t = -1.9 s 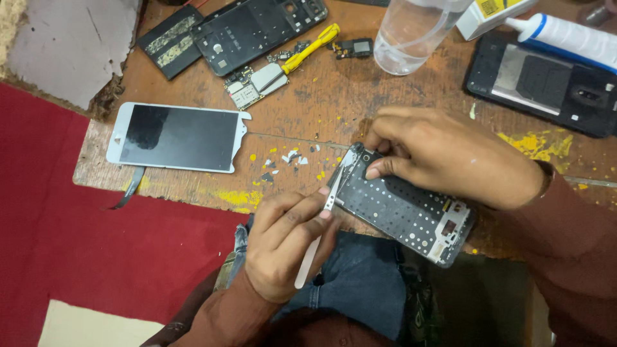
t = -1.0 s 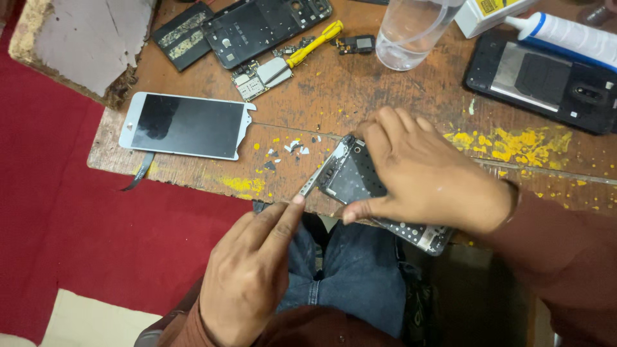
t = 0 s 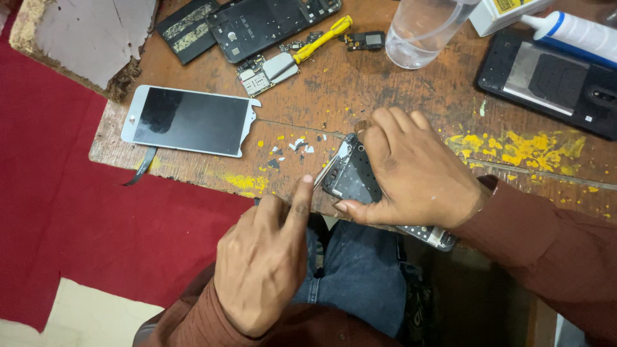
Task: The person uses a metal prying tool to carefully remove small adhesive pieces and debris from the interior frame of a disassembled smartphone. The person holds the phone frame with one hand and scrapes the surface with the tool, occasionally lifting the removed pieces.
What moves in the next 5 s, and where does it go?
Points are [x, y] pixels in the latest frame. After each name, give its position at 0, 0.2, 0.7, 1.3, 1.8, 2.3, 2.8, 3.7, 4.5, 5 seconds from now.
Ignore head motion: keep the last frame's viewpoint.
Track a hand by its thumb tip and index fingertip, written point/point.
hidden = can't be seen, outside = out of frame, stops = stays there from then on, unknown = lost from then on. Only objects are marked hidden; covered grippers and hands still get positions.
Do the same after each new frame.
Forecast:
metal tweezers: [315, 183] [319, 177] [327, 182] [317, 199] [331, 169] [320, 173] [310, 182] [292, 183] [268, 179] [283, 171]
left hand: [292, 229]/[304, 175] [295, 225]/[311, 173] [310, 235]/[318, 183] [316, 227]/[323, 174] [319, 216]/[321, 169] [306, 205]/[311, 171] [300, 193]/[304, 174] [273, 189]/[297, 179] [259, 188]/[262, 167] [277, 192]/[274, 161]
right hand: [345, 210]/[377, 145] [345, 211]/[375, 141] [345, 214]/[375, 149] [348, 212]/[374, 147] [349, 210]/[375, 147] [343, 210]/[375, 146] [341, 212]/[376, 152] [345, 216]/[362, 126] [351, 216]/[365, 132] [349, 217]/[361, 126]

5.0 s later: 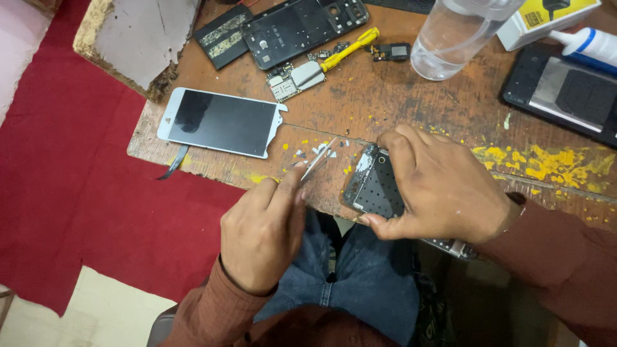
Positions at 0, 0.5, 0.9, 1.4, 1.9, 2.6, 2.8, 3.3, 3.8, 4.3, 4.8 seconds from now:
metal tweezers: [307, 174] [328, 202] [328, 200] [334, 201] [334, 193] [319, 197] [320, 197] [298, 168] [309, 184] [327, 195] [337, 191]
left hand: [299, 195]/[298, 165] [318, 222]/[319, 189] [317, 226]/[317, 193] [320, 232]/[325, 196] [321, 223]/[327, 189] [304, 204]/[323, 204] [305, 204]/[326, 205] [293, 194]/[292, 173] [298, 203]/[299, 173] [311, 220]/[317, 187] [317, 224]/[329, 185]
right hand: [368, 223]/[384, 135] [367, 223]/[389, 141] [367, 223]/[387, 137] [364, 226]/[384, 139] [360, 223]/[390, 147] stops

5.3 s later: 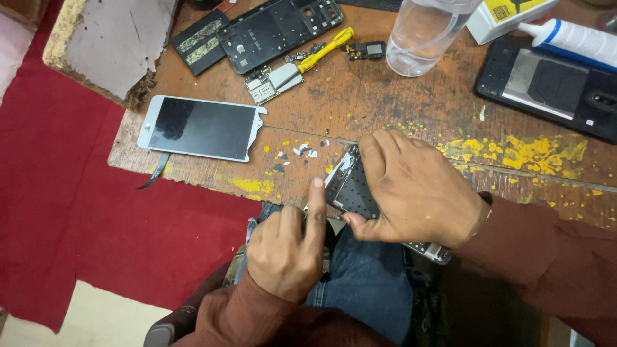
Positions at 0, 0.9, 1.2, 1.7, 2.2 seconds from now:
metal tweezers: [326, 182] [309, 183] [317, 176] stops
left hand: [308, 221]/[316, 177] [304, 190]/[318, 176] [301, 200]/[307, 173] [286, 200]/[307, 167] [303, 202]/[311, 170]

